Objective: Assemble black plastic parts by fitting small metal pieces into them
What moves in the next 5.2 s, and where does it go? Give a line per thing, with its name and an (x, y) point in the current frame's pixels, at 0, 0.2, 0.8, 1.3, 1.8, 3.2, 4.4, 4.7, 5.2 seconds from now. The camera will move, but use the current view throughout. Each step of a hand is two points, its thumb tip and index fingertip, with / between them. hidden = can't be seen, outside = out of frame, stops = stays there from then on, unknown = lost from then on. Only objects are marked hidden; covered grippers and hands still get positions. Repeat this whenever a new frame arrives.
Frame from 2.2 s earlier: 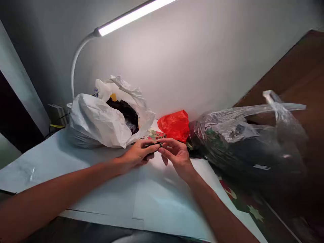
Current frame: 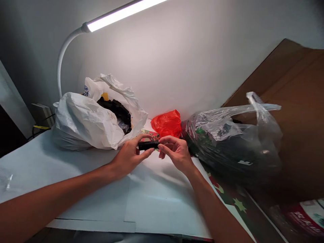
black rectangular plastic part: (148, 145) (172, 128) (266, 88) (253, 109) (240, 115) hidden hidden hidden hidden
black rectangular plastic part: hidden (174, 144) (174, 144) (174, 144) (174, 144) hidden (175, 141) (153, 140) (147, 145)
left hand: (155, 149)/(154, 139) (151, 145)/(152, 135) (147, 147)/(151, 145) (146, 152)/(150, 155) (143, 149)/(145, 140) (145, 150)/(147, 152) (144, 147)/(149, 144) (157, 152)/(152, 135) (150, 153)/(147, 152)
right hand: (157, 145)/(159, 144) (182, 127)/(185, 126) (277, 89)/(286, 85) (258, 106)/(263, 104) (247, 112)/(250, 112) (167, 140)/(168, 137) (178, 138)/(171, 136) (156, 137)/(146, 132) (138, 165)/(147, 172)

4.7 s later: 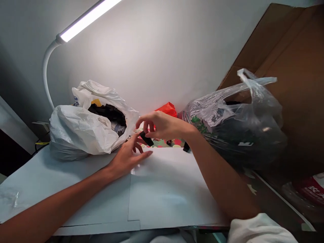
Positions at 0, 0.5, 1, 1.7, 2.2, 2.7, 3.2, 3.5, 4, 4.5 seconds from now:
black rectangular plastic part: (146, 139) (140, 146) (141, 150) (141, 148) (142, 148) (144, 147) (144, 147) (144, 148) stops
left hand: (152, 150)/(146, 134) (146, 152)/(143, 152) (147, 155)/(141, 155) (146, 153)/(143, 152) (145, 152)/(143, 149) (146, 151)/(144, 146) (144, 152)/(144, 147) (146, 152)/(146, 146) (146, 153)/(144, 147) (147, 153)/(143, 149)
right hand: (149, 135)/(138, 132) (132, 167)/(141, 172) outside/(135, 237) (137, 236)/(118, 236) (145, 166)/(143, 166) (149, 146)/(153, 148) stops

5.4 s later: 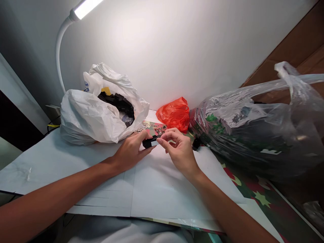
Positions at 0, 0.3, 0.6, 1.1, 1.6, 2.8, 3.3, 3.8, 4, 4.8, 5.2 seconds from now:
black rectangular plastic part: (151, 142) (151, 142) (151, 143) (153, 142) (146, 133) (142, 134) (145, 141) (145, 145) stops
small flat silver metal strip: (154, 143) (155, 142) (154, 144) (153, 143) (148, 134) hidden hidden hidden hidden hidden hidden
left hand: (153, 145)/(150, 142) (154, 146)/(149, 143) (154, 146)/(149, 143) (154, 147)/(148, 144) (146, 137)/(148, 130) (147, 136)/(146, 133) (149, 143)/(153, 139) (146, 146)/(154, 140) (149, 145)/(155, 140) (153, 147)/(158, 141) (156, 148)/(159, 144)
right hand: (156, 138)/(159, 142) (156, 137)/(159, 142) (157, 139)/(160, 143) (156, 137)/(160, 135) (170, 132)/(167, 133) (160, 137)/(155, 135) (157, 139)/(159, 138) (155, 142)/(156, 142) (155, 142)/(157, 142) (159, 138)/(153, 138) (157, 139)/(154, 138)

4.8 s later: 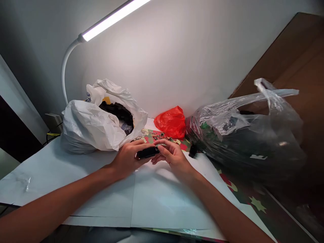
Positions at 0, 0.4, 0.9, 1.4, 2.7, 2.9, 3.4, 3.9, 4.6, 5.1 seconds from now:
black rectangular plastic part: (147, 153) (147, 152) (144, 150) (144, 150) (147, 149) (146, 145) (146, 147) (144, 146) stops
left hand: (153, 155)/(157, 148) (156, 155)/(158, 152) (156, 149)/(150, 151) (157, 150)/(149, 152) (156, 153)/(153, 148) (148, 147)/(149, 146) (146, 146)/(151, 148) (144, 142)/(148, 146) (151, 140)/(146, 140) (153, 146)/(150, 144)
right hand: (158, 146)/(152, 146) (157, 147)/(154, 146) (155, 147)/(151, 145) (154, 148)/(149, 146) (156, 147)/(156, 146) (160, 143)/(159, 140) (169, 145)/(163, 142) (173, 145)/(169, 142) (171, 143)/(168, 144) (170, 139)/(165, 134)

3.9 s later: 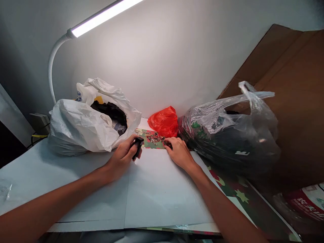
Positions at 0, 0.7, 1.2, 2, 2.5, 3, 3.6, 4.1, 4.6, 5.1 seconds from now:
black rectangular plastic part: (137, 146) (136, 145) (136, 146) (139, 157) (139, 156) (137, 154) (143, 178) (141, 179) (140, 176) (134, 150)
left hand: (137, 143)/(141, 146) (144, 141)/(140, 141) (146, 147)/(143, 145) (145, 161)/(146, 156) (144, 158)/(146, 154) (142, 157)/(144, 152) (143, 187)/(150, 180) (141, 184)/(148, 183) (138, 181)/(147, 181) (134, 150)/(137, 150)
right hand: (166, 145)/(163, 142) (164, 143)/(161, 144) (163, 139)/(158, 135) (143, 138)/(145, 137) (146, 134)/(145, 138) (144, 139)/(142, 141) (145, 136)/(141, 135) (148, 148)/(144, 148) (146, 147)/(148, 148) (146, 147)/(148, 148)

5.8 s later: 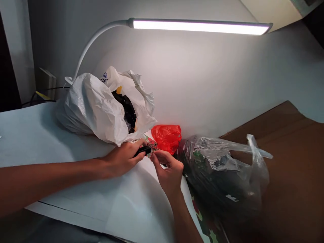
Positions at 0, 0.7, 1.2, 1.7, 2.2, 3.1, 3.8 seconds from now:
left hand: (146, 152)/(149, 151) (146, 156)/(148, 150) (142, 155)/(147, 149) (145, 156)/(148, 152) (159, 151)/(146, 158) (164, 155)/(149, 161) (156, 159)/(147, 163)
right hand: (152, 155)/(151, 154) (153, 155)/(152, 160) (153, 156)/(152, 161) (152, 154)/(153, 157) (151, 155)/(150, 150) (151, 156)/(149, 150) (154, 155)/(149, 156)

